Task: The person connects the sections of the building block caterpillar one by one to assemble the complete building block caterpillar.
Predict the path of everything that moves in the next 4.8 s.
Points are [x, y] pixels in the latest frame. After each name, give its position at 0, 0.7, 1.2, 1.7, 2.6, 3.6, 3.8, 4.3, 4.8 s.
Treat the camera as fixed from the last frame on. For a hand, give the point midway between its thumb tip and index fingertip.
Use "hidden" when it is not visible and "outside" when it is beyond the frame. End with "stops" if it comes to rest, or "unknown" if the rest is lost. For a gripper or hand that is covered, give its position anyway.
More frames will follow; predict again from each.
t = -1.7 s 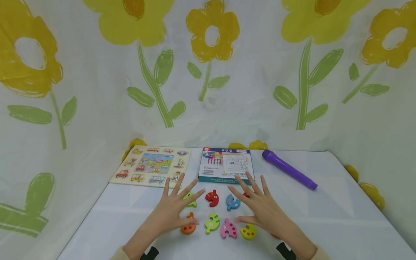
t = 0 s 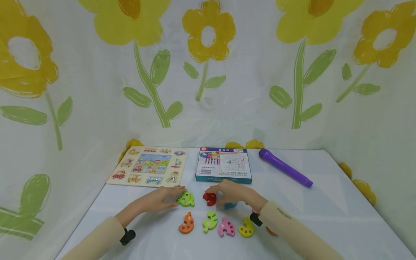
red caterpillar block: [210, 198] [210, 198] [209, 199] [202, 199] [196, 199] [196, 200] [197, 200] [197, 204] [197, 208]
right hand: [209, 202] [207, 202] [206, 202] [198, 202] [192, 202] [193, 203] [192, 204] [196, 204] [198, 207]

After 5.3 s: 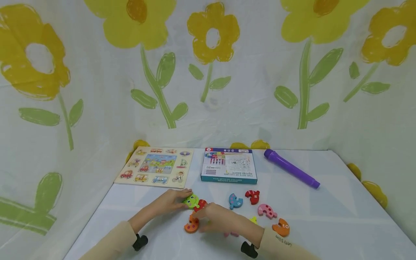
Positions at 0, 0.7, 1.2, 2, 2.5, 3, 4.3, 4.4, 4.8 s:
green caterpillar head block: [192, 201] [192, 201] [192, 202] [193, 201] [191, 203] [188, 204] [184, 205] stops
red caterpillar block: [201, 206] [201, 206] [201, 206] [201, 206] [198, 211] [196, 212] [191, 213] stops
orange caterpillar block with red dots: [191, 225] [194, 233] [194, 234] [199, 237] [205, 228] [209, 211] [201, 212] stops
right hand: [193, 227] [195, 241] [190, 235] [194, 239] [200, 231] [204, 213] [197, 215] [198, 214] [201, 213]

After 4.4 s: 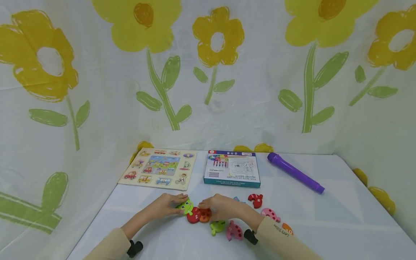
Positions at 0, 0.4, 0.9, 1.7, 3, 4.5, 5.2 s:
pink caterpillar block with dots: [234, 231] [234, 231] [234, 231] [234, 231] [234, 231] [213, 206] [209, 206]
right hand: [201, 216] [204, 216] [205, 217] [217, 219] [231, 234] [212, 208] [207, 208]

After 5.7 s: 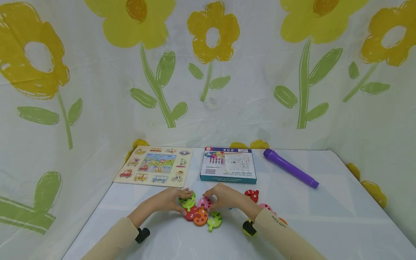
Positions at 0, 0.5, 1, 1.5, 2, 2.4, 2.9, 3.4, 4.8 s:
green striped caterpillar block: [215, 220] [215, 220] [215, 220] [215, 220] [215, 220] [213, 221] [214, 220] [214, 219] [218, 212]
right hand: [203, 206] [204, 208] [205, 206] [206, 206] [209, 211] [212, 218] [213, 224] [210, 225] [216, 217]

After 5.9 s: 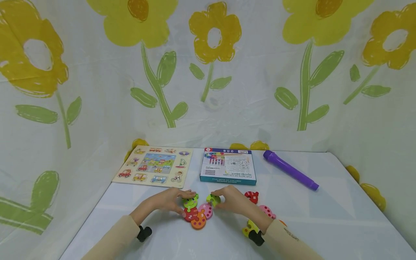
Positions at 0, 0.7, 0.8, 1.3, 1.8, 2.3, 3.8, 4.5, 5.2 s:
right hand: [211, 204] [210, 205] [209, 206] [209, 208] [211, 208] [219, 207] [231, 206] [229, 210] [234, 212]

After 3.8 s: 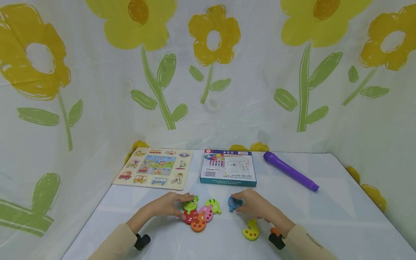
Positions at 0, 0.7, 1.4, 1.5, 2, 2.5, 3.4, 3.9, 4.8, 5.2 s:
blue caterpillar block: [234, 204] [233, 207] [231, 209] [230, 209] [228, 210] [230, 209] [224, 212] stops
right hand: [232, 207] [230, 211] [235, 213] [232, 212] [228, 212] [229, 211] [223, 213] [219, 214] [220, 215] [226, 215]

